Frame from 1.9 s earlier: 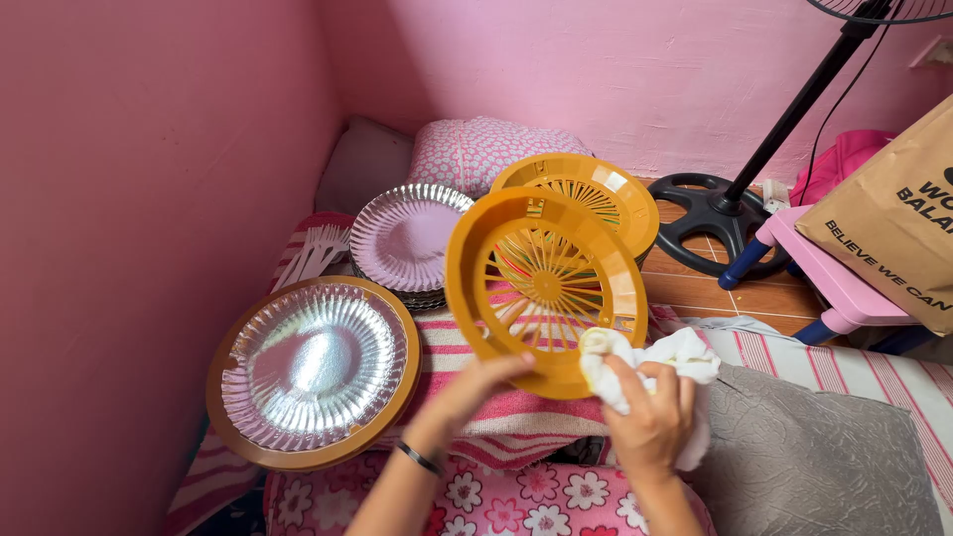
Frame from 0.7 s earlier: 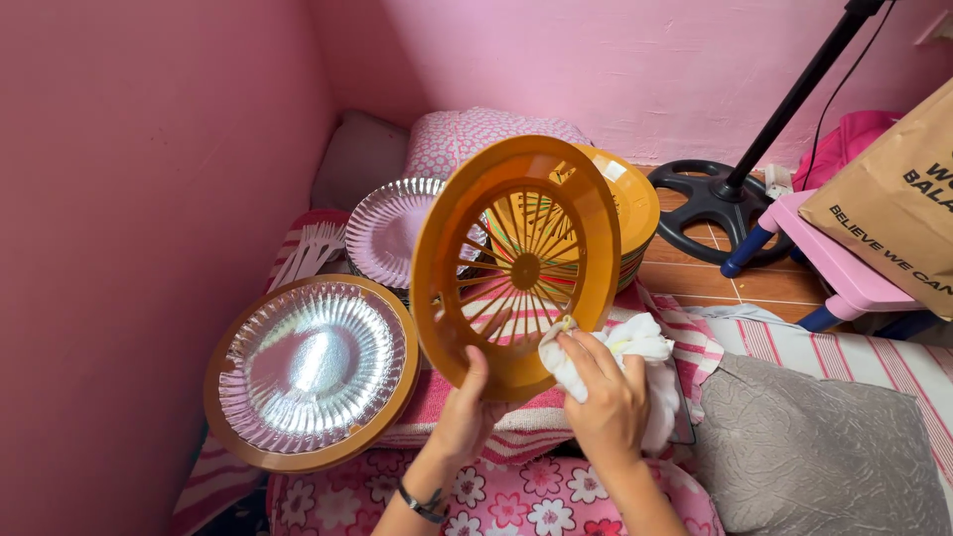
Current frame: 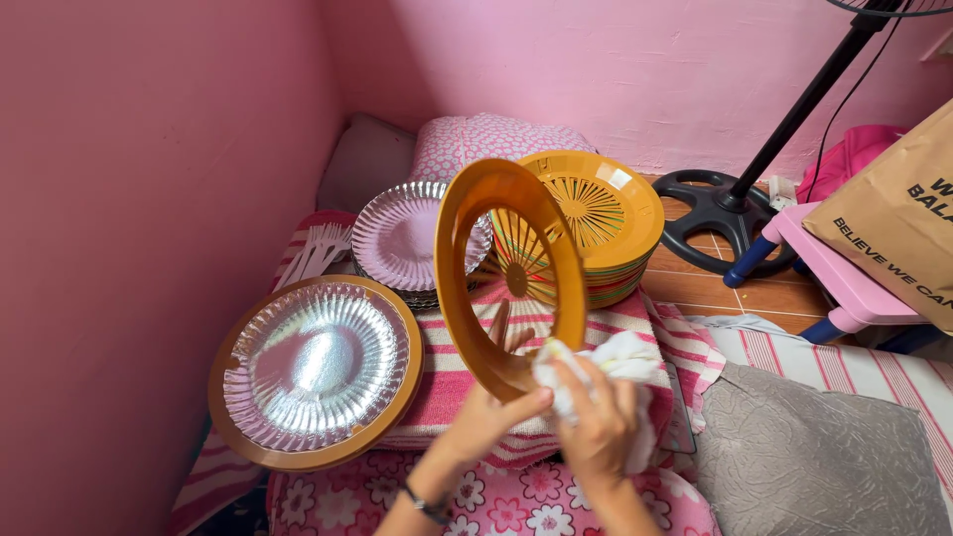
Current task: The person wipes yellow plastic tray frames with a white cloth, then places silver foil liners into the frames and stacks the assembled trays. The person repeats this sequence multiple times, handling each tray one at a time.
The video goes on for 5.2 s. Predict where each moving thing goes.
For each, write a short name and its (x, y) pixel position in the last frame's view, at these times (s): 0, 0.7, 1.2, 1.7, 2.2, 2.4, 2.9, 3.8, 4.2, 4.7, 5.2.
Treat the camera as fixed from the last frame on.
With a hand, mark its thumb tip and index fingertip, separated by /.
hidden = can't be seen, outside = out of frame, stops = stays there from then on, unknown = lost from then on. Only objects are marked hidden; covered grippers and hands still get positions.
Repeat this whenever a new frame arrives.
yellow plastic tray frame: (514, 280) (518, 283) (508, 283) (515, 279) (502, 292) (511, 297) (534, 297) (515, 295) (505, 302) (573, 354) (537, 342)
white cloth: (608, 380) (559, 409) (623, 363) (585, 376) (645, 353) (617, 380) (636, 375) (586, 381) (585, 381) (667, 332) (576, 363)
left hand: (534, 386)/(531, 342) (458, 343)/(518, 348) (497, 372)/(492, 328) (471, 360)/(514, 355) (453, 354)/(490, 341) (473, 362)/(508, 352) (541, 387)/(527, 343) (459, 353)/(502, 343) (471, 371)/(487, 353) (522, 437)/(537, 399) (489, 422)/(505, 404)
right hand: (562, 390)/(561, 364) (514, 443)/(497, 387) (583, 382)/(568, 354) (542, 397)/(533, 357) (591, 370)/(575, 325) (572, 406)/(549, 356) (596, 397)/(581, 360) (563, 418)/(535, 369) (580, 425)/(536, 383) (600, 323)/(599, 281) (564, 433)/(528, 403)

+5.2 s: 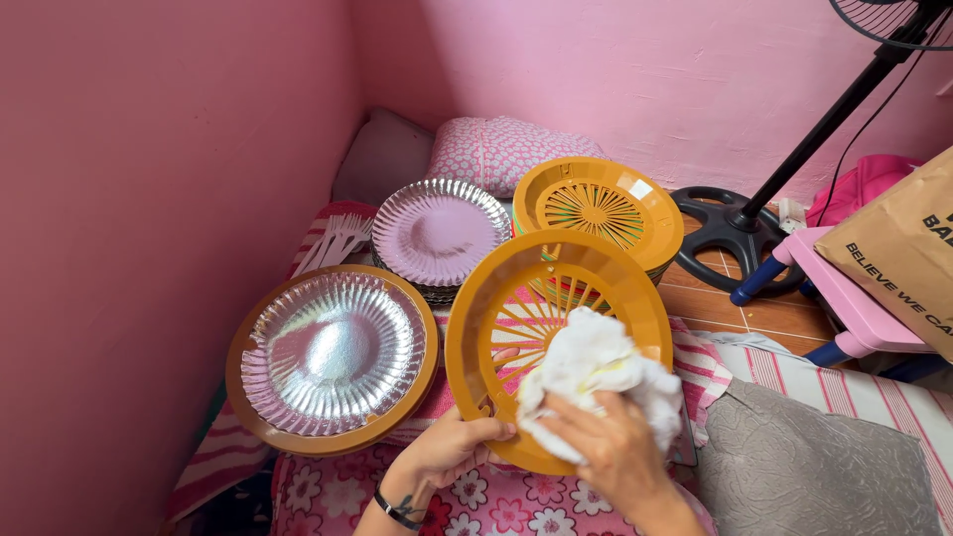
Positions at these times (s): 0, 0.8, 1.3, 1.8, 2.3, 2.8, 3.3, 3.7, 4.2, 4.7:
yellow plastic tray frame: (560, 351) (562, 352) (575, 388) (576, 366) (539, 320) (628, 302) (612, 376) (591, 417) (593, 395) (597, 405)
white cloth: (599, 375) (617, 370) (646, 344) (689, 344) (656, 394) (689, 442) (711, 341) (643, 305) (604, 340) (660, 336)
left hand: (508, 427)/(523, 410) (514, 426)/(529, 412) (547, 465)/(561, 452) (530, 450)/(533, 388) (504, 396)/(518, 375) (484, 312)/(465, 266) (509, 338)/(527, 310) (545, 356)/(564, 332) (514, 340)/(545, 328) (521, 339)/(547, 322)
right hand: (582, 444)/(549, 410) (586, 436)/(556, 392) (585, 365)/(574, 313) (646, 380)/(629, 329) (619, 446)/(594, 393) (723, 364)/(714, 373) (705, 319)/(734, 297) (587, 346)/(587, 320) (539, 395)/(533, 361) (609, 342)/(611, 314)

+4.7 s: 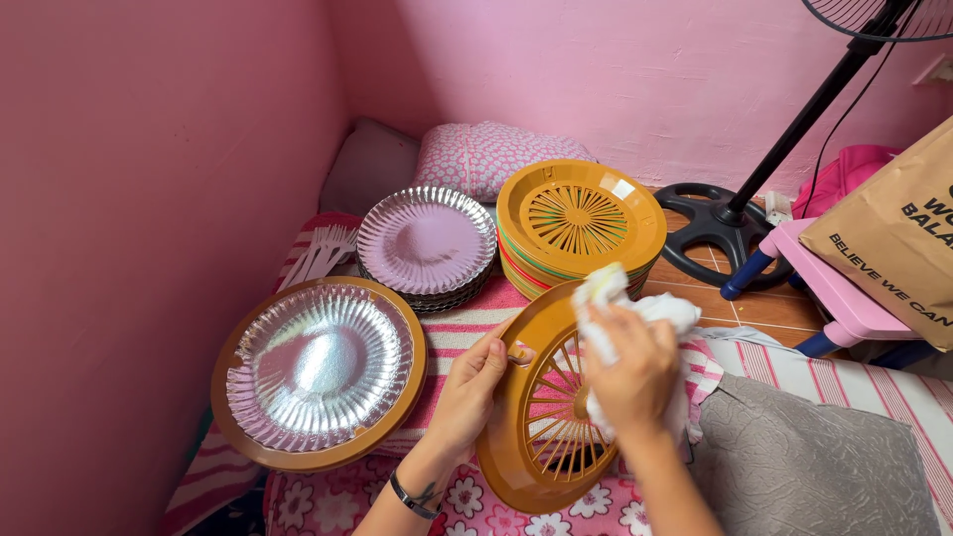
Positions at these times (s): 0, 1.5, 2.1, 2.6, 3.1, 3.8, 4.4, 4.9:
yellow plastic tray frame: (578, 400) (567, 373) (520, 290) (526, 308) (580, 398) (530, 333) (574, 313) (632, 319)
white cloth: (637, 328) (547, 356) (631, 346) (601, 418) (664, 319) (626, 341) stops
left hand: (499, 339)/(526, 320) (474, 331)/(498, 312) (395, 318)/(434, 295) (409, 324)/(439, 313) (494, 360)/(522, 350) (419, 321)/(447, 326) (534, 384)/(547, 373) (460, 294)/(458, 269)
right hand: (588, 337)/(588, 309) (503, 441)/(489, 408) (612, 378)/(626, 347) (616, 366)/(622, 350) (592, 338)/(581, 305) (661, 325)/(672, 307) (741, 340)/(673, 328) (714, 378)/(711, 357)

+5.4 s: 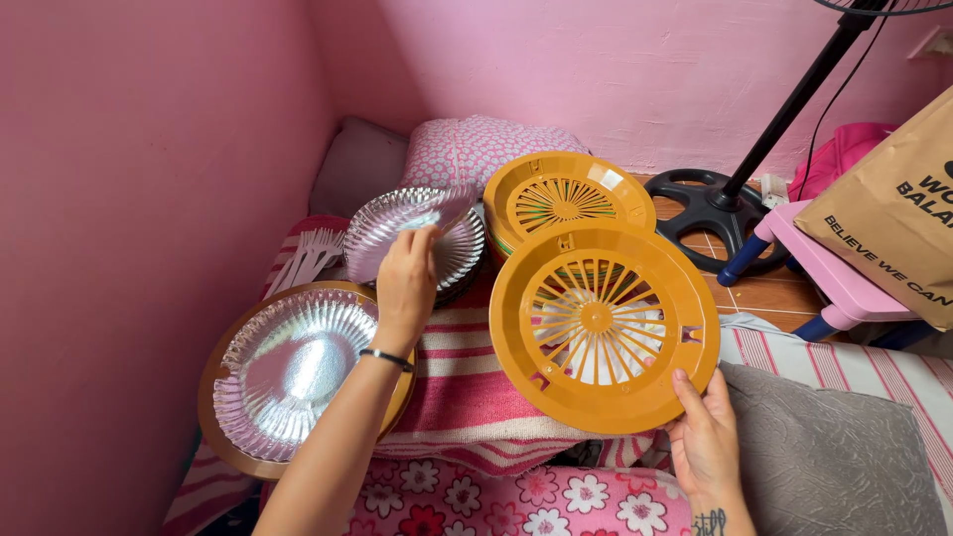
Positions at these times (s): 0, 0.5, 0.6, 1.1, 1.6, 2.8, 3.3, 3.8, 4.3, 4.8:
yellow plastic tray frame: (599, 320) (586, 321) (584, 326) (566, 367) (577, 375) (581, 372) (565, 419) (566, 434) (580, 381) (543, 424)
silver foil liner: (414, 226) (573, 337) (572, 354) (559, 395) (562, 395) (566, 418) (560, 445) (553, 448) (573, 385) (531, 435)
left hand: (428, 249)/(432, 231) (581, 441)/(604, 429) (589, 458)/(612, 447) (502, 320)/(476, 285) (502, 337)/(477, 335) (496, 367)/(464, 346) (544, 375)/(527, 337) (544, 366)/(530, 338) (502, 362)/(487, 329) (535, 339)/(532, 339)
right hand: (681, 375)/(681, 347) (692, 367)/(660, 343) (680, 364)/(660, 350) (644, 386)/(647, 370) (636, 376)/(654, 360) (656, 347)/(678, 347) (589, 361)/(625, 358) (558, 361)/(617, 346) (649, 341)/(667, 320) (568, 363)/(573, 348)

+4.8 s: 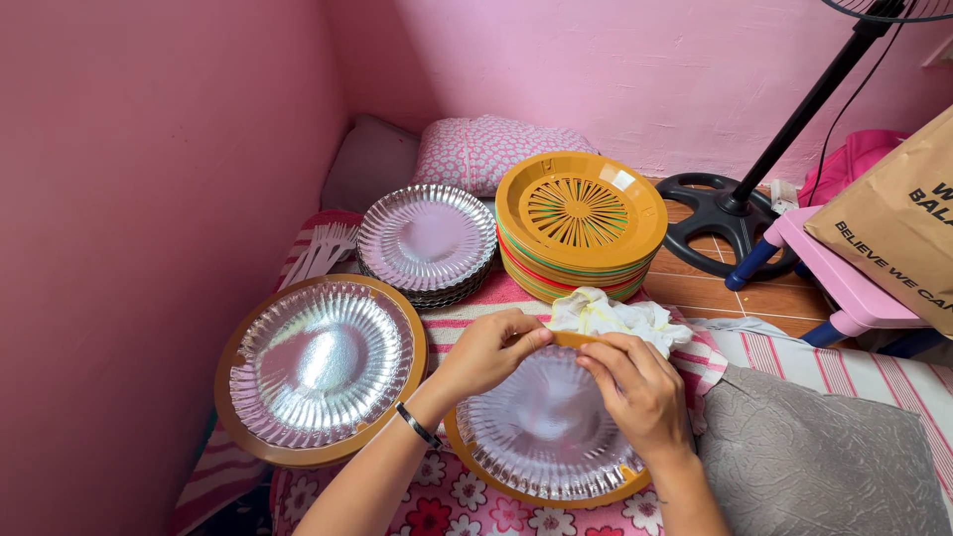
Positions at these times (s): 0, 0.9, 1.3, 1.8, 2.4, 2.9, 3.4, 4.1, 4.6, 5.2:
yellow plastic tray frame: (555, 420) (566, 429) (575, 450) (558, 425) (453, 341) (347, 348) (333, 353) (308, 366) stops
white cloth: (616, 320) (616, 320) (616, 320) (616, 320) (616, 320) (616, 320) (544, 333) (543, 334) (570, 363) (565, 368)
silver foil liner: (551, 421) (557, 433) (564, 454) (550, 434) (453, 338) (349, 345) (335, 351) (310, 363) stops
left hand: (549, 336)/(545, 337) (564, 352)/(550, 355) (556, 347)/(556, 368) (558, 374)/(549, 356) (361, 316)/(344, 286) (285, 343)/(251, 316) (430, 378)/(427, 331) (460, 324)/(455, 299) (521, 229)/(492, 250) (517, 239)/(500, 249)
right hand: (581, 360)/(587, 345) (568, 372)/(574, 365) (562, 382)/(569, 373) (574, 377)/(581, 367) (648, 353)/(680, 326) (602, 365)/(638, 330) (574, 335)/(582, 304) (581, 328)/(617, 298) (520, 390)/(551, 346) (543, 409)/(547, 347)

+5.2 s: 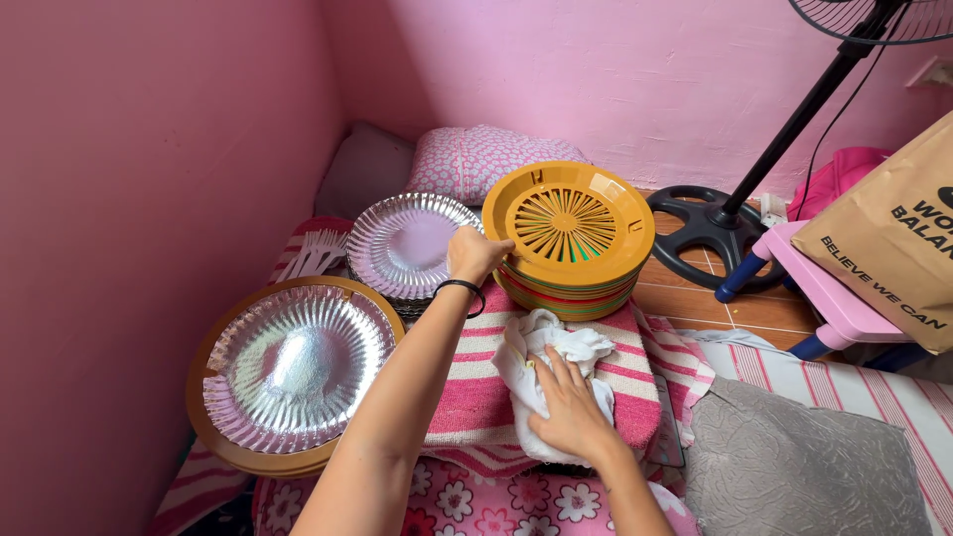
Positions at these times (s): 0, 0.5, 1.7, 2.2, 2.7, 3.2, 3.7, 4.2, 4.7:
white cloth: (554, 375) (587, 370) (626, 361) (577, 387) (578, 392) (603, 377) (588, 409) (611, 374) (617, 384)
yellow plastic tray frame: (566, 223) (511, 234) (540, 326) (514, 294) (525, 301) (526, 300) (468, 273) (537, 318) (533, 335)
left hand: (509, 246)/(491, 255) (478, 280)/(474, 266) (492, 424)/(499, 376) (502, 399)/(498, 368) (515, 406)/(517, 372) (506, 385)/(502, 369) (452, 355)/(451, 328) (510, 405)/(503, 369) (479, 410)/(486, 380)
right hand: (533, 416)/(537, 354) (582, 362)/(618, 343) (616, 345)/(632, 323) (555, 380)/(577, 352) (567, 376)/(590, 353) (609, 354)/(618, 339) (588, 393)/(593, 370) (615, 344)/(624, 330) (609, 360)/(619, 337)

